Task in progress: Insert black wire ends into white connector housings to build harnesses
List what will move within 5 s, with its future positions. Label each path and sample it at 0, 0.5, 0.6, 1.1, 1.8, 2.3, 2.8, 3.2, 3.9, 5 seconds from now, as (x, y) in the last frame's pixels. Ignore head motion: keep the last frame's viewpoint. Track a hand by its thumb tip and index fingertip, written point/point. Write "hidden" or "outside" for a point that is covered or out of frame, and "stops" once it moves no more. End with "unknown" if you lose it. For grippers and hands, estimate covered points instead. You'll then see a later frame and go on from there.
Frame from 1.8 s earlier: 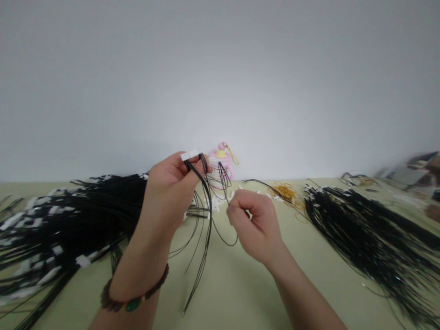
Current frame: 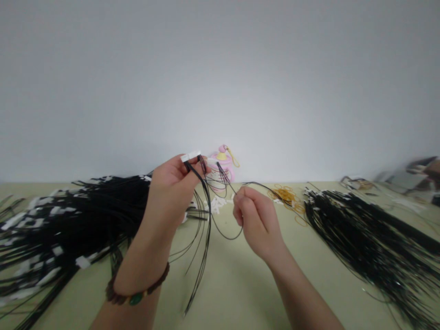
black wire harness with white connectors: (206, 189) (206, 189) (206, 189) (218, 195) (230, 200) (197, 187) (192, 185) (200, 186) (218, 192) (213, 192)
left hand: (211, 160)/(207, 164) (211, 162)/(207, 163) (212, 163)/(207, 164) (226, 175)/(224, 175) (235, 185)/(236, 187) (188, 154)/(186, 155) (202, 163)/(195, 164) (206, 163)/(200, 171) (221, 167)/(221, 169) (214, 167)/(214, 170)
right hand: (239, 195)/(241, 217) (240, 193)/(241, 215) (241, 192)/(241, 215) (236, 194)/(233, 201) (248, 192)/(242, 205) (232, 201)/(222, 200) (246, 190)/(242, 189) (256, 183)/(250, 182) (227, 202)/(224, 204) (254, 187)/(251, 183)

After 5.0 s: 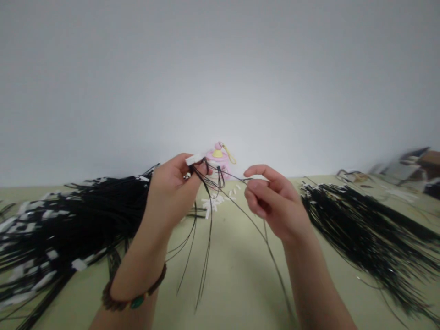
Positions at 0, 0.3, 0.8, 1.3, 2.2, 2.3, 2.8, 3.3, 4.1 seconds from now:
black wire harness with white connectors: (208, 190) (188, 180) (194, 182) (203, 188) (220, 197) (220, 197) (226, 200) (227, 201) (211, 195)
left hand: (208, 165)/(208, 167) (192, 157)/(189, 156) (196, 156)/(193, 157) (203, 162)/(205, 163) (226, 172)/(225, 170) (226, 174)/(226, 172) (225, 180)/(231, 182) (227, 181)/(234, 185) (212, 169)/(212, 169)
right hand: (249, 183)/(247, 179) (342, 183)/(338, 181) (337, 180)/(382, 229) (392, 159)/(398, 155) (245, 186)/(242, 198) (239, 188)/(236, 201) (238, 185)/(236, 201) (240, 187)/(238, 203) (248, 182)/(241, 188)

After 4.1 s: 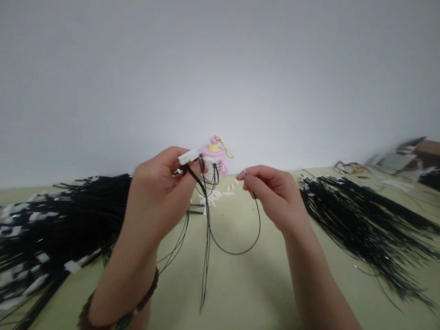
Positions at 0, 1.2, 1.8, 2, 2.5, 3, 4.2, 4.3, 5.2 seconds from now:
black wire harness with white connectors: (205, 191) (207, 191) (222, 194) (223, 194) (222, 195) (221, 194) (230, 199) stops
left hand: (205, 163)/(205, 163) (205, 165)/(206, 164) (220, 173)/(224, 172) (220, 173)/(224, 171) (222, 172)/(225, 170) (221, 170)/(222, 169) (226, 175)/(233, 172) stops
right hand: (244, 176)/(237, 183) (230, 187)/(231, 192) (231, 186)/(235, 200) (237, 179)/(239, 193) (235, 181)/(239, 194) (238, 188)/(233, 190) (234, 190)/(234, 201) stops

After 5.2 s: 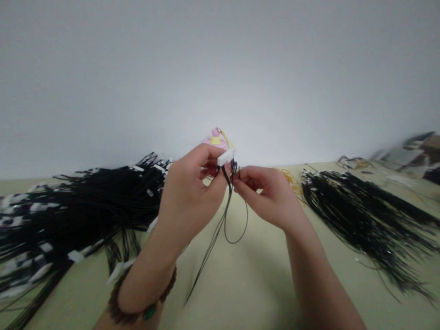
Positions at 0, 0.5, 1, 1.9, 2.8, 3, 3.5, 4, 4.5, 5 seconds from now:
black wire harness with white connectors: (230, 190) (230, 190) (232, 191) (217, 180) (194, 176) (206, 180) (223, 184) (229, 186) (221, 181) (217, 184)
left hand: (229, 166)/(231, 163) (228, 165)/(231, 162) (231, 167)/(234, 165) (216, 152)/(217, 152) (188, 139)/(188, 139) (210, 148)/(206, 144) (230, 159)/(226, 161) (238, 165)/(231, 169) (222, 149)/(216, 152) (222, 151)/(220, 153)
right hand: (236, 184)/(237, 193) (236, 184)/(237, 194) (235, 186)/(243, 196) (235, 172)/(230, 184) (254, 158)/(250, 167) (251, 162)/(248, 175) (264, 155)/(253, 164) (259, 166)/(244, 164) (256, 166)/(252, 178) (250, 165)/(243, 177)

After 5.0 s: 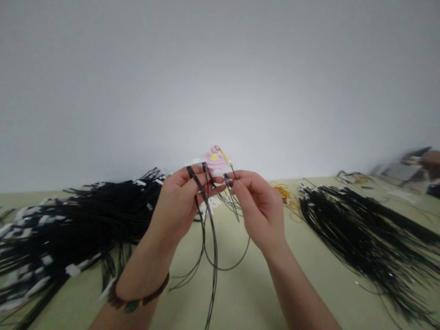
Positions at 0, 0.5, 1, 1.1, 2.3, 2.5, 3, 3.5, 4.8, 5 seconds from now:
black wire harness with white connectors: (208, 201) (208, 201) (206, 200) (206, 201) (213, 201) (212, 201) (214, 202) (215, 202) (219, 205) (218, 205)
left hand: (214, 172)/(213, 173) (218, 174)/(215, 174) (214, 173)/(214, 176) (213, 170)/(213, 175) (219, 172)/(216, 169) (219, 172)/(215, 169) (222, 175)/(217, 172) (225, 178)/(219, 173) (230, 185)/(225, 185) (228, 184)/(224, 187)
right hand: (237, 184)/(232, 195) (240, 186)/(233, 197) (238, 196)/(233, 208) (243, 193)/(239, 206) (239, 189)/(234, 207) (240, 189)/(235, 207) (239, 190)/(235, 207) (239, 190)/(236, 207) (235, 189)/(236, 204) (236, 188)/(234, 203)

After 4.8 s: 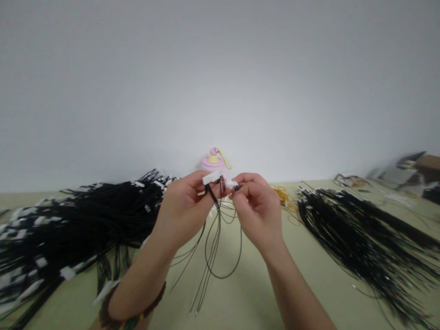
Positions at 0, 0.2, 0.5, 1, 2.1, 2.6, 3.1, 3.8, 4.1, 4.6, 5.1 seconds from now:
left hand: (230, 188)/(225, 188) (228, 187)/(224, 190) (228, 188)/(226, 188) (226, 188)/(222, 192) (225, 188)/(227, 184) (223, 185)/(223, 184) (220, 183)/(220, 181) (224, 182)/(223, 179) (226, 183)/(222, 179) (225, 185)/(224, 183) (223, 185)/(225, 184)

